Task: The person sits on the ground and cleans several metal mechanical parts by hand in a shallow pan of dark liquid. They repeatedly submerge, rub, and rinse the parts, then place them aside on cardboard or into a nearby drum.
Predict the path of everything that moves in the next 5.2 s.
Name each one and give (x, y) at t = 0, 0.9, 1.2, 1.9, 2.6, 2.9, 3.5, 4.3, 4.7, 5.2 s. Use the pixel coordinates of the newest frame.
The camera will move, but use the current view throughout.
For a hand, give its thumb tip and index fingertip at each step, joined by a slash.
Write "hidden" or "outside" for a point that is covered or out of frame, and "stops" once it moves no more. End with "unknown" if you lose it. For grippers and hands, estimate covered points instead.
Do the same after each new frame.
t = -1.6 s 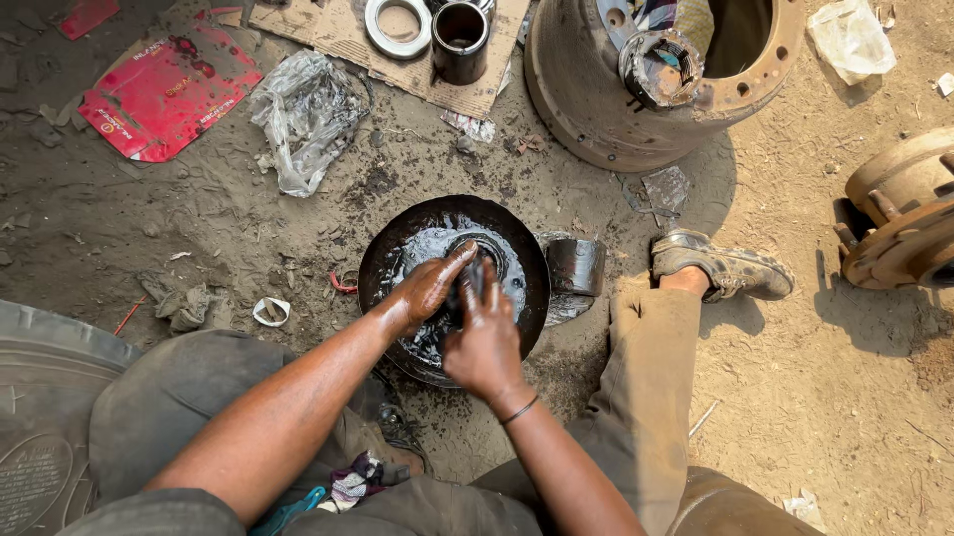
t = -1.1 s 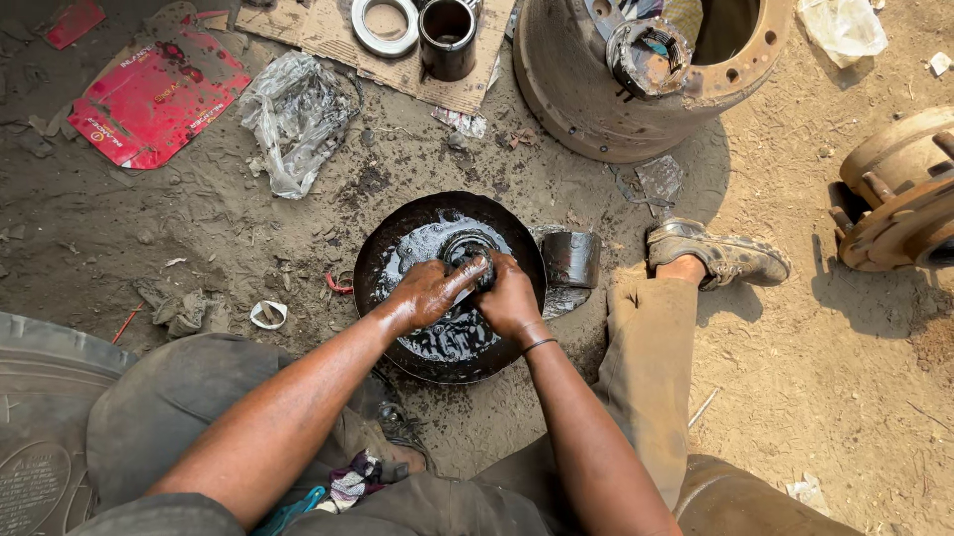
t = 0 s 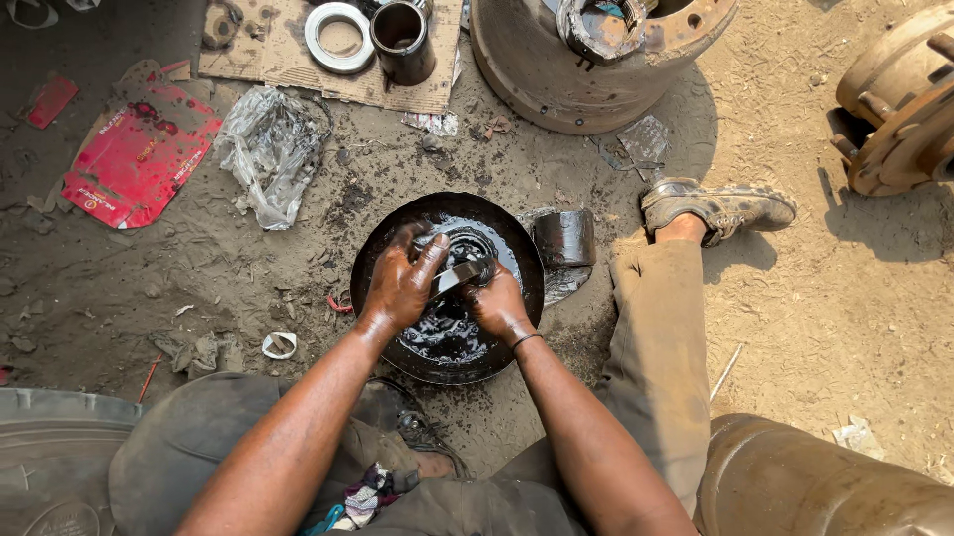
thick steel ring: (453, 278) (455, 268) (454, 264) (452, 257) (447, 266) (441, 259) (416, 243) (411, 246) (401, 266) (413, 285)
black oily rag: (480, 274) (480, 262) (471, 253) (475, 250) (464, 272) (438, 297) (469, 305) (465, 312) (466, 312) (433, 249)
left hand: (446, 239)/(439, 243) (444, 248)/(443, 278) (455, 253)/(430, 302) (435, 251)/(438, 275) (446, 255)/(443, 281) (426, 261)/(440, 246) (406, 234)/(417, 250) (408, 240)/(422, 245) (405, 239)/(416, 242) (395, 244)/(429, 246)
right hand: (459, 286)/(460, 270) (462, 274)/(462, 262) (468, 273)/(481, 251) (459, 260)/(455, 246) (452, 276)/(456, 269) (442, 269)/(434, 285) (471, 320)/(485, 326) (468, 348)/(453, 317) (469, 295)/(469, 287) (410, 275)/(420, 258)

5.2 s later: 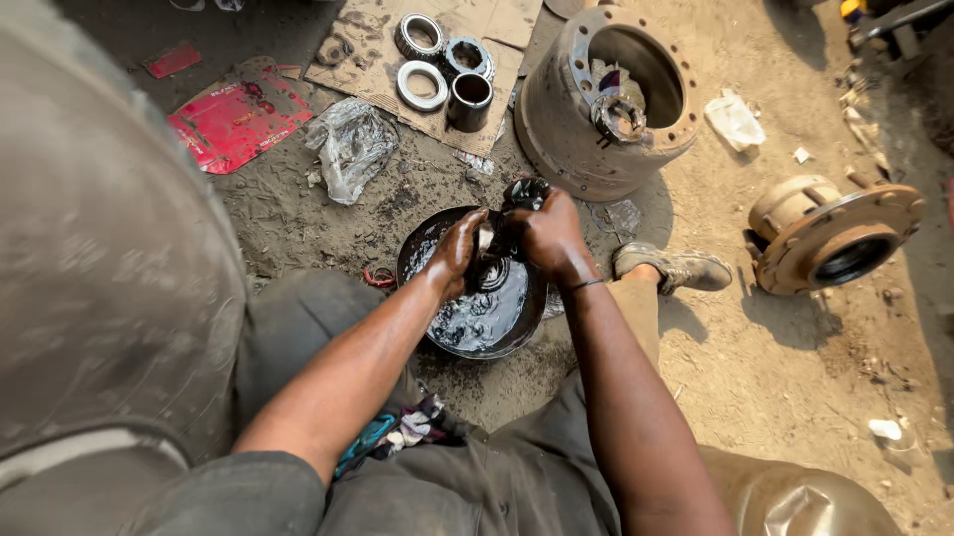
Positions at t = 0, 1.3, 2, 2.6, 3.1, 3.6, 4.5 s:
thick steel ring: (481, 250) (485, 254) (493, 248) (510, 245) (510, 245) (510, 243) (505, 234)
black oily rag: (523, 199) (531, 226) (514, 231) (522, 233) (524, 235) (519, 237) (547, 260)
left hand: (480, 213)/(493, 228) (493, 188)/(497, 201) (501, 188)/(506, 209) (514, 211)/(509, 258) (520, 215)/(505, 262) (517, 212)/(505, 259) (446, 184)/(463, 199)
right hand: (506, 215)/(511, 208) (534, 220)/(538, 219) (503, 237)/(505, 220) (511, 234)/(517, 225) (513, 240)/(521, 231) (506, 243)/(510, 239) (555, 217)/(534, 226)

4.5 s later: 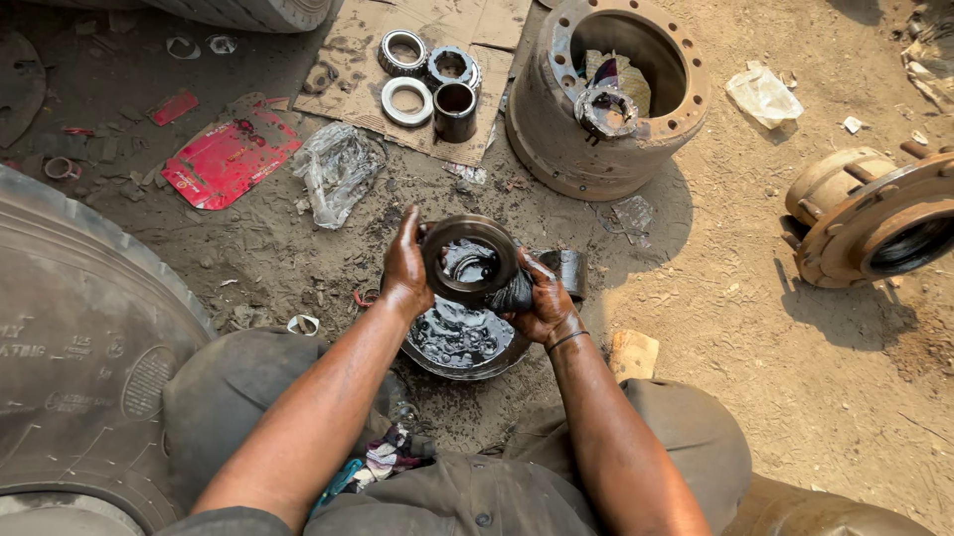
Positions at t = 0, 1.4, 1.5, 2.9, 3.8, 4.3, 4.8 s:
thick steel ring: (470, 261) (455, 280) (442, 283) (456, 279) (458, 283) (459, 272) (448, 260)
black oily rag: (511, 292) (471, 218) (452, 235) (483, 231) (489, 269) (497, 235) (492, 254)
left hand: (409, 205)/(431, 221) (428, 231)/(471, 243) (429, 232)/(472, 247) (429, 231)/(476, 247) (435, 227)/(474, 244) (419, 223)/(466, 234) (403, 218)/(450, 222)
right hand: (521, 246)/(499, 254) (467, 208)/(475, 212) (445, 221)/(455, 219) (465, 224)/(475, 225) (467, 287)/(503, 253) (491, 248)/(494, 231) (487, 265)/(492, 250)

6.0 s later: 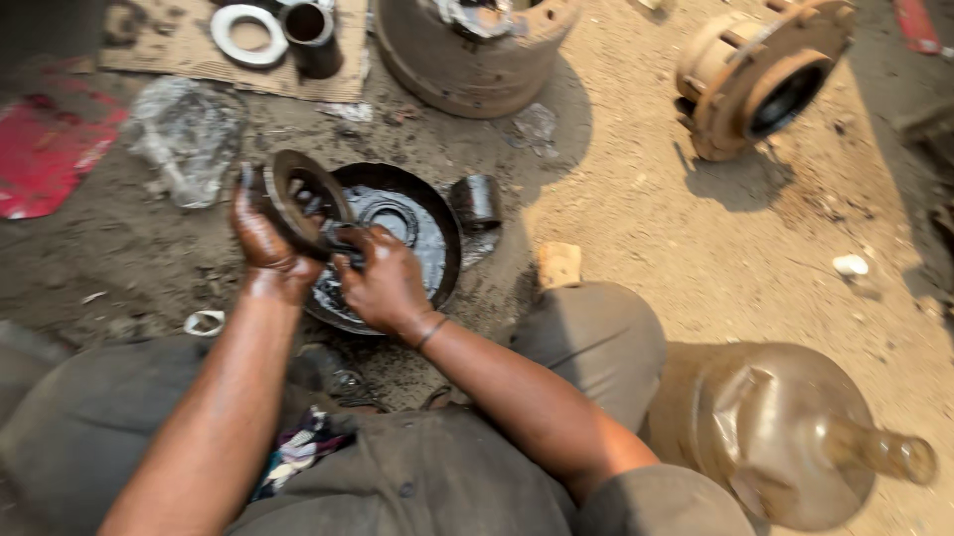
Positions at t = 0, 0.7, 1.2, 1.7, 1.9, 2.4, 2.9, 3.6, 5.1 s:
thick steel ring: (309, 204) (305, 205) (343, 229) (364, 214) (361, 221) (354, 239) (379, 237) (398, 235) (384, 239)
black oily rag: (346, 246) (367, 256) (362, 256) (408, 261) (406, 266) (367, 231) (403, 216) (417, 227) (411, 218)
left hand: (236, 170)/(283, 160) (229, 179)/(285, 164) (283, 182)/(321, 188) (267, 173)/(341, 177) (275, 173)/(330, 175) (320, 190)/(345, 199) (352, 203)/(361, 233) (385, 209)/(376, 237) (371, 211)/(386, 236)
right hand: (339, 256)/(343, 233) (372, 268)/(374, 242) (340, 268)/(358, 240) (404, 230)/(393, 219) (396, 240)/(390, 238) (353, 243)/(362, 208) (396, 196)/(417, 191) (387, 241)/(387, 229) (389, 236)/(389, 226)

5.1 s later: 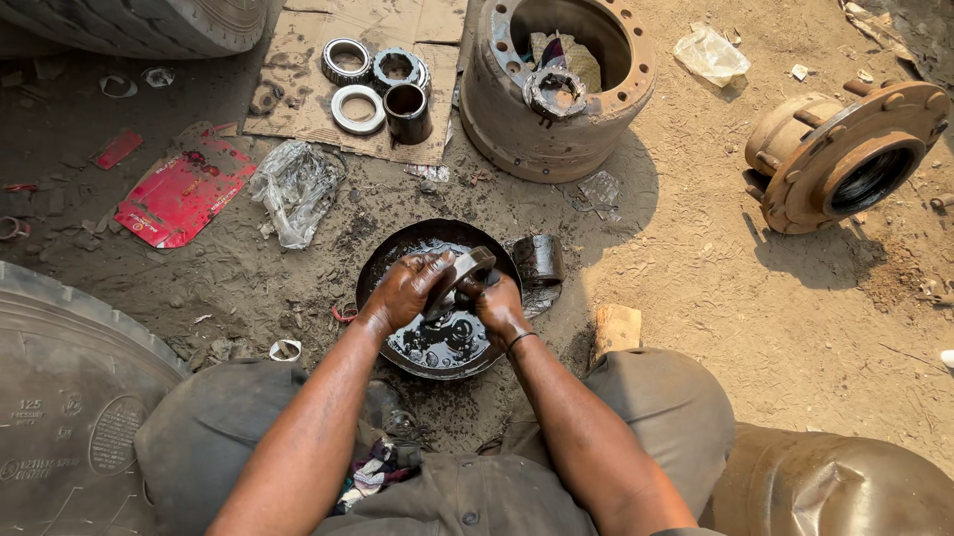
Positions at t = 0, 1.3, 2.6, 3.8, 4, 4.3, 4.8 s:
thick steel ring: (455, 283) (390, 267) (393, 264) (392, 266) (406, 277) (417, 279) (438, 289)
black oily rag: (479, 266) (468, 275) (462, 265) (454, 249) (461, 264) (423, 275) (455, 261)
left hand: (450, 257)/(459, 281) (411, 247)/(409, 285) (403, 250)/(406, 283) (383, 237)/(398, 272) (379, 233)/(399, 260) (388, 231)/(411, 248) (427, 249)/(436, 287)
right hand: (458, 281)/(458, 272) (466, 273)/(475, 254) (459, 269)/(455, 253) (461, 261)/(460, 232) (452, 267)/(459, 244) (428, 298)/(421, 253) (456, 263)/(447, 244)

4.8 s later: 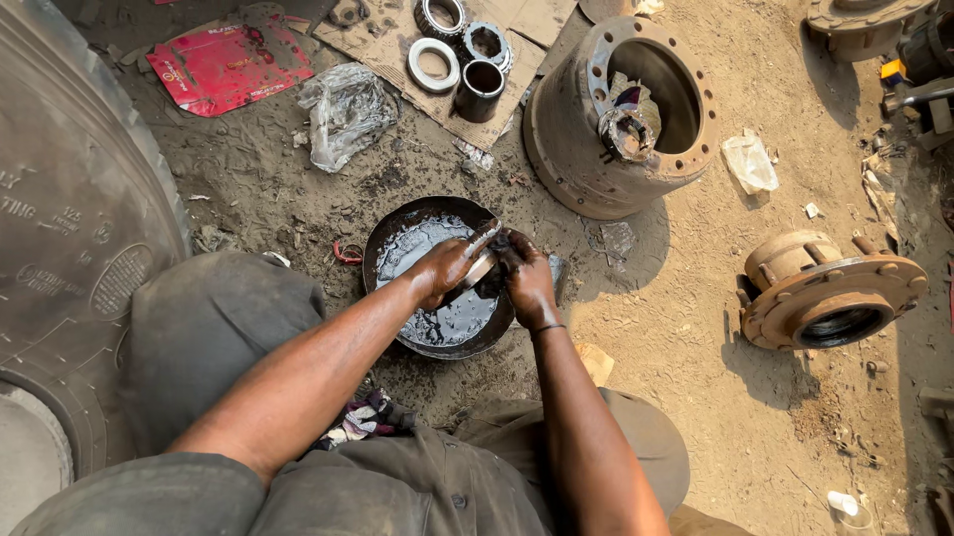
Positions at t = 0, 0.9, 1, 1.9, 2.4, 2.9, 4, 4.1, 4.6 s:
thick steel ring: (475, 270) (499, 269) (494, 265) (513, 266) (509, 259) (512, 263) (492, 240) (480, 228) (436, 227)
black oily rag: (502, 250) (508, 279) (503, 277) (538, 257) (504, 276) (529, 269) (481, 288) (488, 289) (501, 282)
left hand: (482, 228)/(472, 267) (500, 250)/(480, 275) (497, 241)/(481, 272) (501, 259)/(491, 263) (511, 226)/(505, 254) (507, 246)/(507, 257) (487, 230)/(485, 236) (477, 214)/(470, 234) (443, 192)/(437, 217)
right hand: (504, 253)/(500, 232) (502, 273)/(492, 259) (501, 269)/(490, 265) (520, 276)/(532, 245) (506, 265)/(498, 262) (515, 272)/(528, 255) (489, 282)/(479, 287) (494, 284)/(487, 282) (494, 286)/(501, 265)

